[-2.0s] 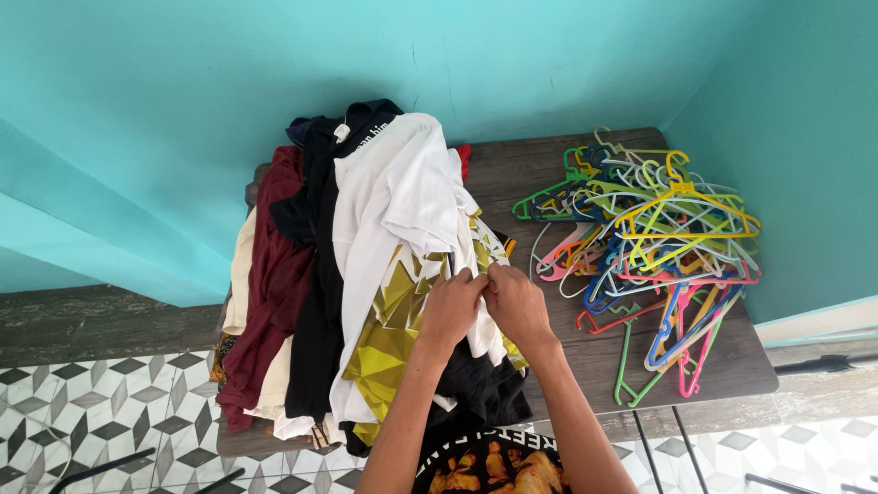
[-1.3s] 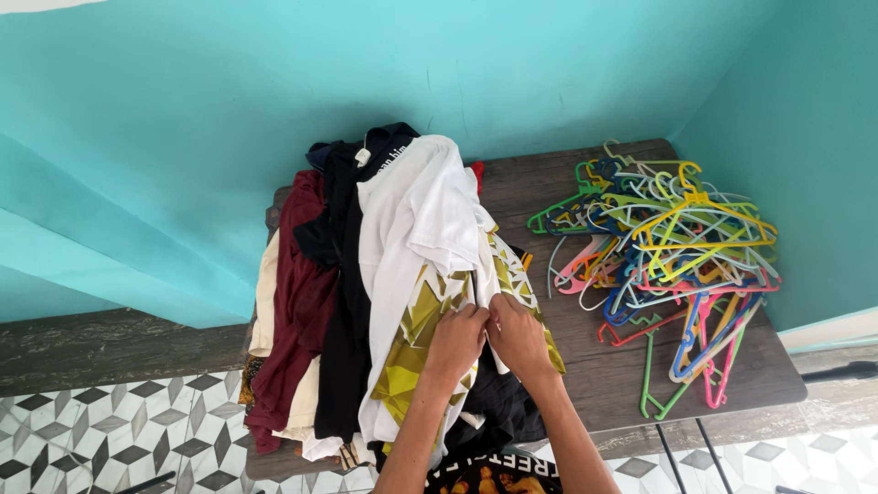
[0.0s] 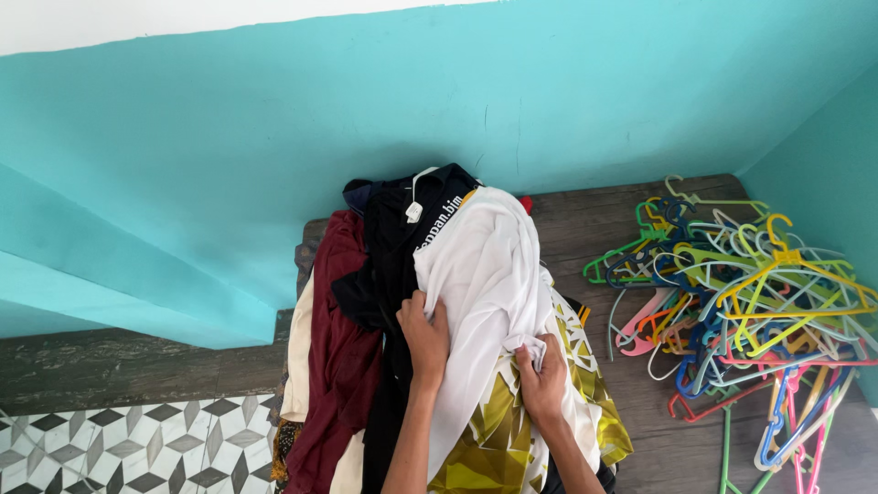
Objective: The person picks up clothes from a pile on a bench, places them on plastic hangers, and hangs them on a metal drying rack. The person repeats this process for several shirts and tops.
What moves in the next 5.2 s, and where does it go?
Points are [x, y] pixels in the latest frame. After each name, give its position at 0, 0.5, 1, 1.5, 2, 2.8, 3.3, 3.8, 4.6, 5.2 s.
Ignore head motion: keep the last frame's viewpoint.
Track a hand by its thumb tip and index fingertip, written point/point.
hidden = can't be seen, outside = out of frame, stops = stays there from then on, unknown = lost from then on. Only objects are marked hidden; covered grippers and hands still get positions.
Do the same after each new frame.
white T-shirt with black print: [477, 302] [494, 328] [526, 361] [560, 422] [580, 452] [687, 481] outside [723, 457] [698, 417] [692, 415]
white jersey with olive geometric pattern: [505, 412] [508, 435] [509, 269] [554, 332] [524, 347] [541, 332] [532, 333] stops
left hand: [440, 300]/[432, 298] [475, 349]/[478, 341] [558, 440]/[559, 427] [575, 385]/[545, 347] [432, 292]/[421, 284] [590, 385]/[589, 359] [735, 423]/[717, 399] [686, 395]/[675, 389] [672, 367]/[656, 357] [655, 387]/[645, 372]
right hand: [521, 344]/[529, 349] [526, 360]/[528, 362] [609, 376]/[580, 357] [610, 413]/[608, 406] [681, 439]/[677, 409] [803, 437]/[773, 410] [790, 476]/[748, 438] [764, 399]/[764, 388] [727, 356]/[720, 346] [751, 314]/[763, 303]

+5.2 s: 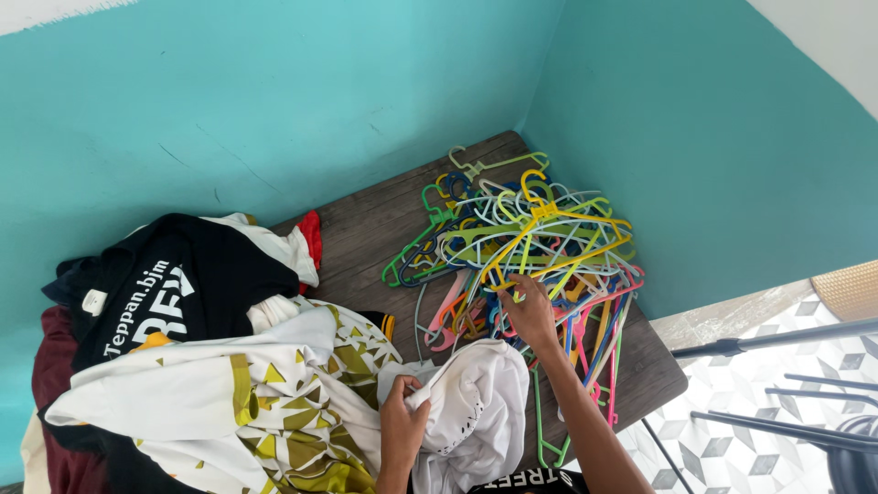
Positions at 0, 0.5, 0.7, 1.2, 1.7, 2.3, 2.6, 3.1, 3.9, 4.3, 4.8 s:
white T-shirt with black print: [471, 412] [473, 411] [474, 417] [470, 451] [449, 472] outside outside outside outside [440, 483] outside
yellow plastic hanger: [553, 236] [542, 248] [519, 263] [468, 293] [397, 336] [405, 393] [405, 401] [413, 406] [508, 425] outside outside
left hand: [427, 399]/[418, 387] [425, 388]/[417, 376] [433, 397]/[435, 371] [434, 387]/[442, 386] [377, 457]/[385, 450] outside outside outside outside/[364, 475] [389, 468]/[380, 454] [384, 457]/[389, 439]
right hand: [502, 293]/[515, 277] [492, 320]/[501, 303] [482, 349]/[488, 330] [449, 416]/[448, 391] [459, 417]/[465, 378] [471, 448]/[476, 426] [495, 400]/[505, 372] [426, 453]/[419, 432] [506, 446]/[507, 473] outside outside

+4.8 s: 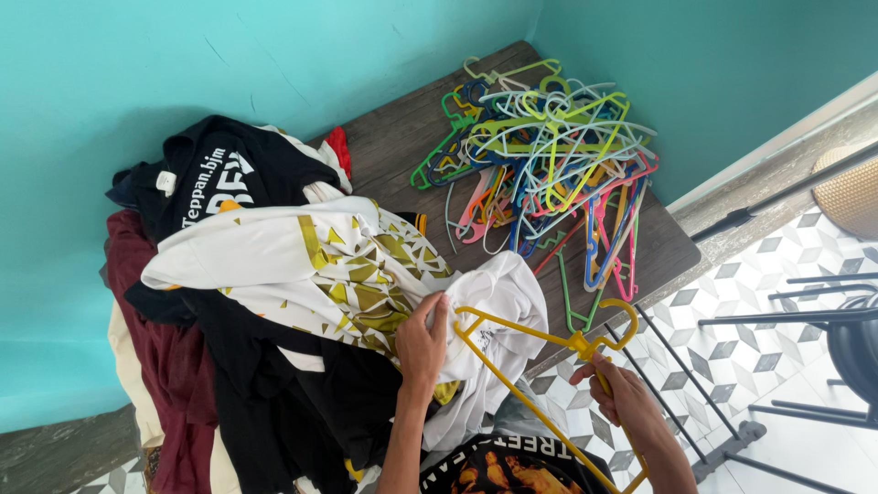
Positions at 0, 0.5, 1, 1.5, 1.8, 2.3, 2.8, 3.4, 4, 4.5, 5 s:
white T-shirt with black print: [491, 329] [490, 333] [486, 321] [473, 326] [477, 347] [477, 330] [472, 318] [455, 321] [478, 336] [484, 340] [532, 397]
yellow plastic hanger: [556, 373] [544, 363] [540, 347] [497, 290] [484, 281] [463, 269] [437, 276] [451, 267] [454, 287] [460, 304] [513, 358]
left hand: [447, 298]/[446, 293] [460, 315]/[462, 306] [507, 349]/[509, 337] [479, 347]/[476, 337] [451, 377]/[449, 363] [425, 390]/[422, 367] [400, 344]/[403, 336] [394, 334]/[389, 326] [412, 368]/[403, 354] [424, 383]/[414, 367] [456, 428]/[451, 401]
right hand: [602, 355]/[576, 385] [573, 345]/[545, 352] [554, 317]/[535, 314] [501, 255]/[502, 266] [487, 242]/[487, 251] [459, 246]/[467, 249] [430, 275]/[441, 264] [442, 270]/[459, 256] [434, 300]/[456, 279] [524, 293]/[544, 269] [629, 334]/[620, 336]

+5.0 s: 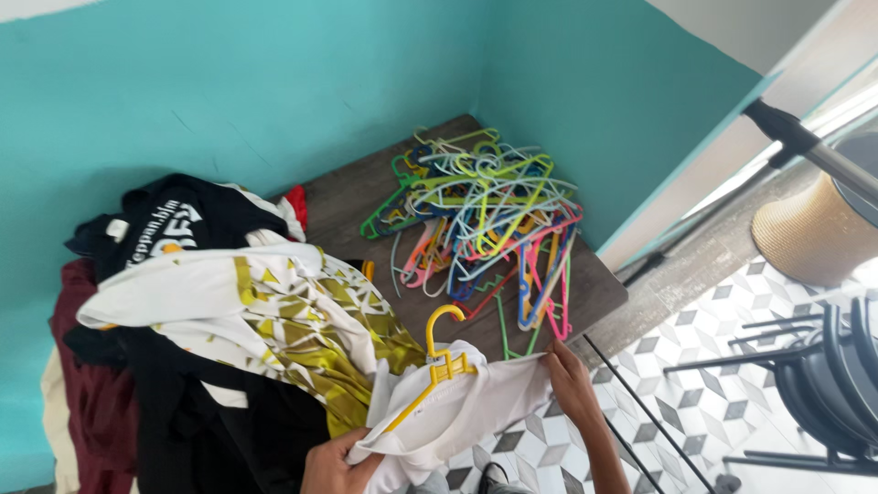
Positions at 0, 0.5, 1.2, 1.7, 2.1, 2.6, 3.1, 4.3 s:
white T-shirt with black print: [460, 419] [593, 477] [605, 422] [598, 432] [607, 437] [636, 387] [597, 380] [602, 405]
yellow plastic hanger: [442, 380] [572, 427] [641, 385] [655, 359] [650, 362] [618, 361] [588, 351] [605, 370]
left hand: [382, 451]/[379, 425] [501, 493]/[502, 467] [589, 455]/[599, 422] [543, 468]/[539, 432] [518, 467]/[528, 443] [580, 412]/[572, 399] [553, 416]/[547, 402] [575, 442]/[559, 410]
right hand: [551, 352]/[546, 356] [661, 399]/[660, 400] [606, 397]/[606, 386] [633, 370]/[635, 366] [632, 371]/[635, 368] [592, 376]/[587, 361] [660, 340]/[658, 317] [589, 382]/[579, 384]

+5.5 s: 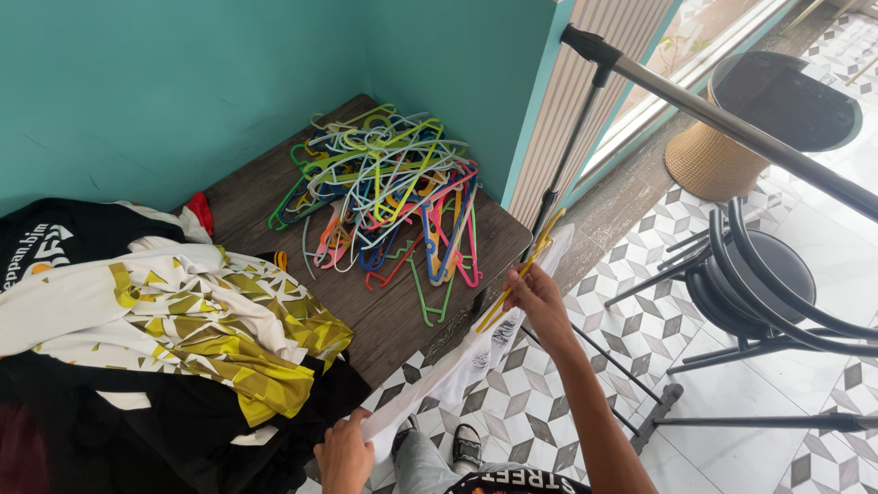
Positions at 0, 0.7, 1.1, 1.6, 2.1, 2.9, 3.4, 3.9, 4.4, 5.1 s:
white T-shirt with black print: [473, 357] [474, 329] [461, 336] [449, 349] [463, 331] [469, 332] [451, 332] [455, 340] [460, 331] [456, 344]
yellow plastic hanger: [517, 279] [486, 278] [474, 287] [468, 297] [474, 279] [476, 281] [468, 266] [501, 273] [506, 266] [518, 261]
left hand: [370, 441]/[364, 410] [438, 340]/[441, 324] [411, 348]/[418, 330] [419, 351]/[425, 335] [430, 352]/[424, 347] [408, 347]/[413, 327] [421, 337]/[425, 317] [406, 365]/[405, 343] [398, 386]/[389, 371] [379, 404]/[371, 371]
right hand: [515, 272]/[508, 275] [506, 276]/[497, 272] [523, 260]/[516, 258] [472, 303]/[457, 303] [455, 288]/[450, 291] [545, 252]/[541, 254] [490, 275]/[478, 278] [486, 274]/[481, 275] [499, 259]/[491, 255] [523, 246]/[536, 245]

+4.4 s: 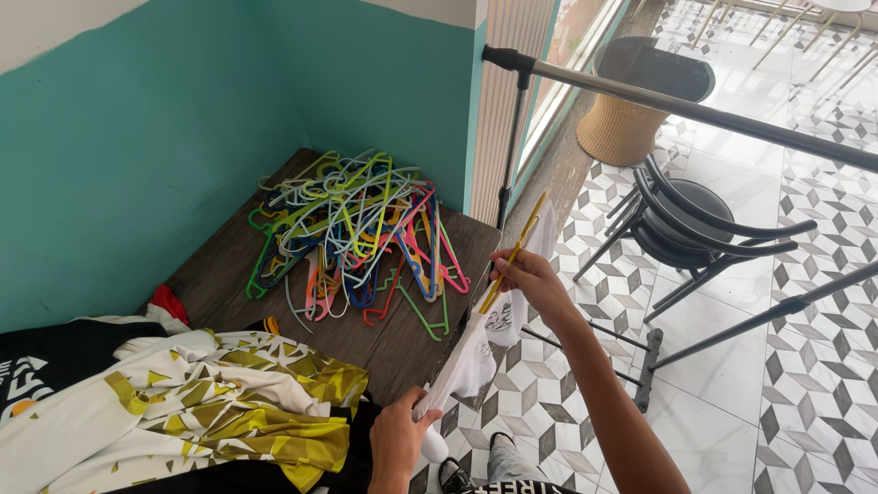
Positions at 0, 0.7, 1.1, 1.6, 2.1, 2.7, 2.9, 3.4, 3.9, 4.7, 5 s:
white T-shirt with black print: [483, 336] [480, 351] [499, 324] [506, 272] [500, 264] [517, 246] [511, 246] [521, 240] [522, 239] [530, 235] [554, 203]
yellow plastic hanger: [508, 265] [515, 259] [506, 250] [504, 212] [478, 220] [523, 187] [518, 186] [529, 183] [534, 179] [523, 180] [554, 151]
left hand: [440, 408]/[425, 398] [420, 436]/[401, 407] [494, 318]/[487, 292] [490, 273]/[494, 263] [456, 260]/[466, 251] [489, 237]/[497, 229] [485, 233]/[469, 211] [458, 262]/[445, 253] [464, 217]/[454, 224] [500, 216]/[488, 227] [535, 193]/[525, 205]
right hand: [501, 260]/[491, 259] [517, 244]/[525, 241] [500, 253]/[511, 243] [513, 234]/[506, 223] [583, 191]/[578, 185] [544, 172]/[533, 169] [530, 169]/[532, 179] [540, 162]/[547, 174] [538, 169]/[541, 181] [574, 142]/[566, 164] [561, 169]/[546, 175]

